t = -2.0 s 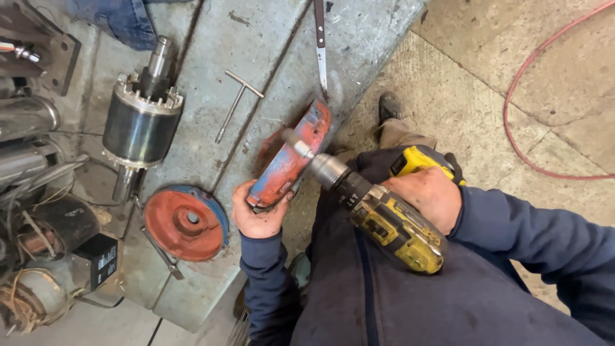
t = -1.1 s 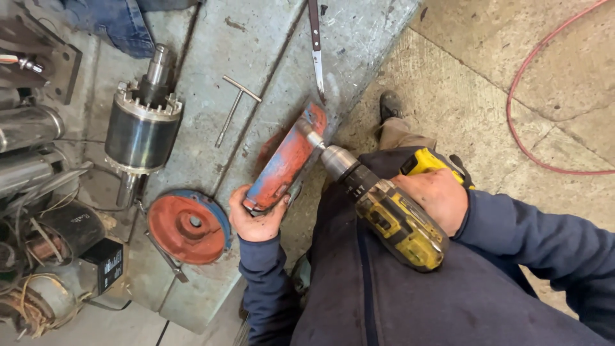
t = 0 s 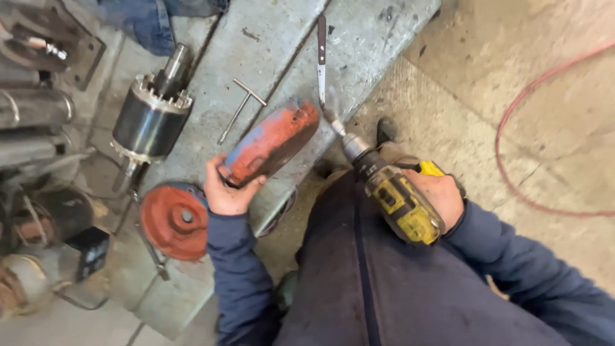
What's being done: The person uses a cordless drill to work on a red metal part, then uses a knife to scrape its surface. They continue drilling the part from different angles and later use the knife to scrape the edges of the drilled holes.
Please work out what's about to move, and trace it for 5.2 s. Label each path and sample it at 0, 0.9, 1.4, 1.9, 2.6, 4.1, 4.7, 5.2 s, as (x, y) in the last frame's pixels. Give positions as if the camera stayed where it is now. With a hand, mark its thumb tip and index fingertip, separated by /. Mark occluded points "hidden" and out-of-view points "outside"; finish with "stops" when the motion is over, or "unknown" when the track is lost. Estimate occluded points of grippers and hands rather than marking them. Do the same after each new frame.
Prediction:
red metal end cover with grey outer face: (271, 146) (256, 162) (264, 169) (251, 175) (240, 170) (231, 178) (233, 182) (231, 185)
yellow and black cordless drill: (399, 195) (435, 140) (368, 98) (188, 36) (219, 97) stops
left hand: (262, 177)/(225, 158) (253, 174)/(180, 171) (270, 192)/(221, 176) (258, 199)/(211, 182) (256, 193)/(204, 174) (250, 194)/(200, 178) (252, 196)/(201, 180) (249, 197)/(202, 183)
right hand: (398, 212)/(389, 182) (425, 167)/(421, 155) (357, 130)/(350, 101) (204, 56)/(188, 16) (329, 36)/(317, 17) (267, 178)/(261, 170) (272, 177)/(267, 166) (267, 184)/(257, 171)

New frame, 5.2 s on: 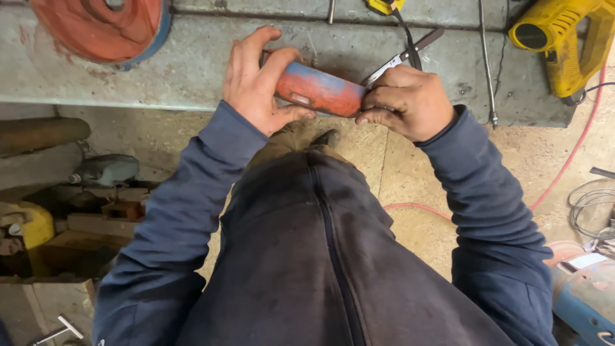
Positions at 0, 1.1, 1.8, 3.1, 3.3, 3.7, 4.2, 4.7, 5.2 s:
red metal end cover with grey outer face: (317, 89) (316, 87) (316, 96) (305, 105) (298, 105) (294, 106) (291, 108) (282, 32) (294, 63)
left hand: (310, 117)/(293, 58) (306, 116)/(287, 59) (307, 122)/(288, 62) (274, 152)/(267, 133) (258, 151)/(256, 142) (256, 146)/(256, 143) (256, 148)/(240, 121) (231, 14)/outside (249, 77)/(225, 20)
right hand: (360, 123)/(367, 104) (365, 110)/(363, 103) (355, 118)/(360, 89) (341, 162)/(340, 145) (334, 167)/(326, 152) (328, 155)/(320, 147) (324, 156)/(317, 147) (314, 18)/(324, 16) (325, 83)/(355, 24)

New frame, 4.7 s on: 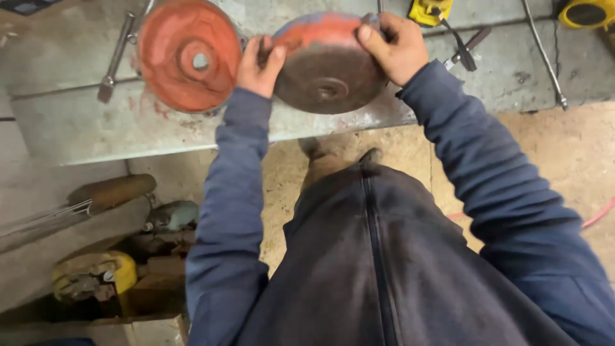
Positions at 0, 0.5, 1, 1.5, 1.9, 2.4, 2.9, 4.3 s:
red metal end cover with grey outer face: (327, 63) (339, 89) (334, 128) (253, 74) (208, 69) (206, 66) (211, 68) (171, 44)
left hand: (282, 56)/(271, 40) (301, 105)/(277, 62) (289, 140)/(268, 109) (166, 84)/(155, 70) (118, 61)/(123, 56) (116, 54)/(123, 52) (136, 61)/(139, 58) (142, 84)/(126, 54)
right hand: (357, 47)/(363, 44) (369, 99)/(390, 46) (353, 141)/(375, 95) (247, 21)/(263, 10) (183, 20)/outside (186, 12)/outside (184, 11)/outside (142, 66)/(144, 16)

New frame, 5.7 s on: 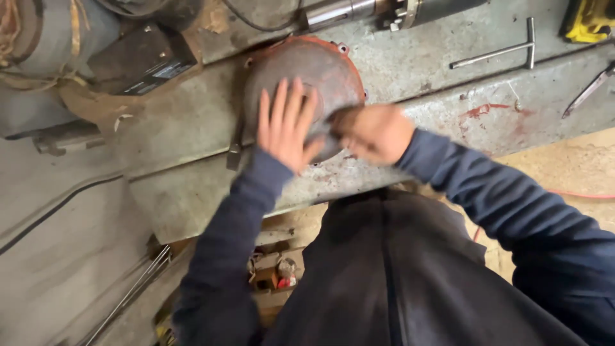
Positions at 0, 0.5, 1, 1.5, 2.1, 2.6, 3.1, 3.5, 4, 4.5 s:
yellow and black cordless drill: (591, 21) (591, 21) (591, 21) (591, 21) (591, 21) (591, 21) outside outside outside outside
blue denim rag: outside outside outside outside outside outside outside outside outside (510, 31)
left hand: (322, 140)/(312, 93) (277, 141)/(269, 113) (459, 231)/(469, 200) (516, 252)/(513, 233) (551, 214)/(549, 197) (505, 174)/(494, 154) outside outside outside (605, 112)/(598, 110)
right hand: (343, 143)/(333, 126) (335, 221)/(317, 211) (478, 203)/(474, 194) outside (614, 207)/(584, 188) outside outside outside outside outside

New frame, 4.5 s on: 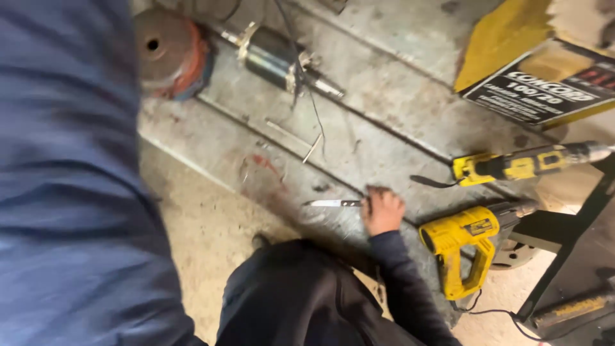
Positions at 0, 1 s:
blue denim rag: (252, 51) outside
left hand: (225, 85)/(209, 64) outside
right hand: (367, 201)/(374, 189) (142, 191)/(145, 173)

